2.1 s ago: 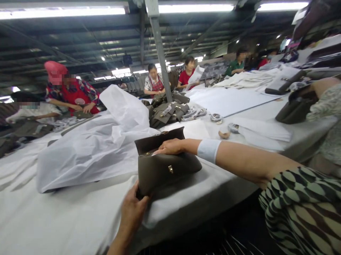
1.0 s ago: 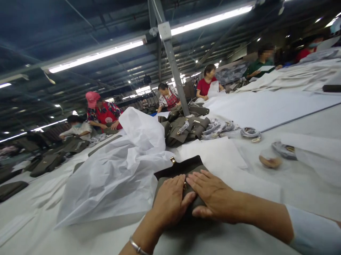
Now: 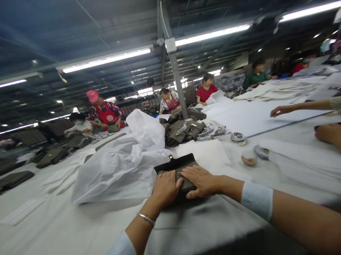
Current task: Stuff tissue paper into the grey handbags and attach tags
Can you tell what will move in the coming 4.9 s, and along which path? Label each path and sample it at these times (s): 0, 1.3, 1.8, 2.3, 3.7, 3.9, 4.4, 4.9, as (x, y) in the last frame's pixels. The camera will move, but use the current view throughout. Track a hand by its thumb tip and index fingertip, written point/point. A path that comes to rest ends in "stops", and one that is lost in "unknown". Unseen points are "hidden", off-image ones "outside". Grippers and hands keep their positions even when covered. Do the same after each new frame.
grey handbag: (180, 181) (171, 188) (171, 188) (171, 188) (176, 196) (177, 195) (181, 191) (177, 184)
white protective sheet: (206, 153) (216, 171) (193, 222) (178, 175) (178, 181) (180, 181) (183, 178) (180, 177)
left hand: (181, 179)/(176, 174) (182, 203)/(153, 176) (165, 214)/(166, 220) (156, 169)/(157, 172) (167, 176)/(171, 175) (176, 176)/(169, 179) (182, 177)/(173, 177) (182, 179)/(180, 169)
right hand: (187, 202)/(181, 176) (232, 173)/(229, 172) (220, 204)/(222, 199) (194, 159)/(196, 162) (184, 171)/(179, 172) (184, 171)/(180, 170) (182, 170)/(177, 164) (182, 199)/(182, 175)

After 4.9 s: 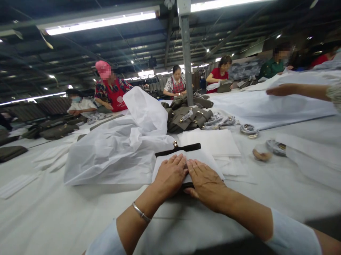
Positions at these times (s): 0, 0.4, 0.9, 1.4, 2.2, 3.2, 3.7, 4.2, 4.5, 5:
grey handbag: (185, 174) (184, 169) (183, 172) (183, 179) (183, 177) (179, 184) (192, 183) (209, 182) (213, 181) (196, 183)
white protective sheet: (185, 165) (185, 164) (183, 165) (181, 166) (186, 170) (184, 177) stops
left hand: (187, 168)/(185, 157) (184, 168)/(183, 160) (183, 169)/(184, 167) (183, 171)/(181, 169) (182, 171)/(182, 164) (180, 173)/(177, 168) (181, 164)/(182, 163) (184, 162)/(182, 165) (188, 164)/(187, 163) (188, 165)/(190, 163)
right hand: (185, 188)/(187, 163) (185, 190)/(184, 164) (185, 191)/(183, 163) (187, 188)/(181, 165) (176, 154)/(177, 157) (182, 169)/(178, 164) (182, 170)/(179, 162) (185, 171)/(182, 163) (186, 166)/(187, 163) (185, 172)/(184, 160)

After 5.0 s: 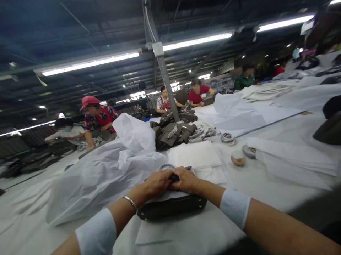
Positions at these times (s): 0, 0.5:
left hand: (171, 182)/(175, 180) (144, 187)/(147, 188)
right hand: (170, 189)/(170, 178) (169, 169)/(172, 166)

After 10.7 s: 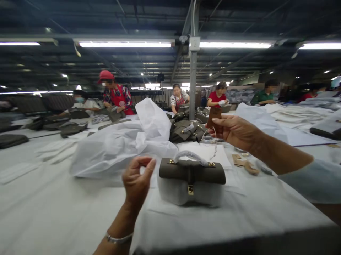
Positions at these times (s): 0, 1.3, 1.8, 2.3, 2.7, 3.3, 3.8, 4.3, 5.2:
grey handbag: (191, 182) hidden hidden (190, 179) (193, 190) stops
white protective sheet: (190, 194) hidden hidden hidden (187, 206) stops
brown hang tag with string: (214, 118) hidden hidden (182, 152) (174, 154) (168, 165) (172, 168) (169, 166) (146, 165)

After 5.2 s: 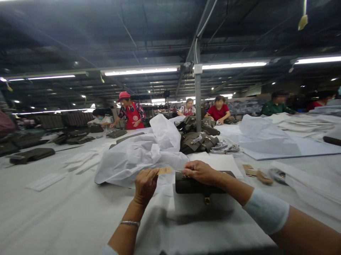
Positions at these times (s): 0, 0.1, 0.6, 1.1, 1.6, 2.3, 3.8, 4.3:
grey handbag: (205, 195) (205, 195) (205, 195) (205, 195) (207, 188) (210, 191) (213, 212) (220, 216)
white protective sheet: (204, 208) (204, 208) (204, 208) (204, 208) (209, 201) hidden hidden hidden
brown hang tag with string: (165, 171) (167, 166) (171, 178) (196, 201) (191, 199) (171, 183) (192, 197) (200, 205)
left hand: (157, 172)/(159, 170) (158, 167)/(161, 164) (173, 161)/(171, 167) (179, 165)/(177, 167) (192, 201)/(188, 197) (166, 186)/(170, 183) (188, 196)/(186, 203) (194, 209)/(192, 214)
right hand: (183, 171)/(185, 174) (181, 165)/(185, 173) (179, 170)/(177, 171) (186, 168)/(184, 169) (188, 173)/(185, 171) (180, 186)/(180, 188) (209, 238)/(197, 232) (216, 243)/(202, 210)

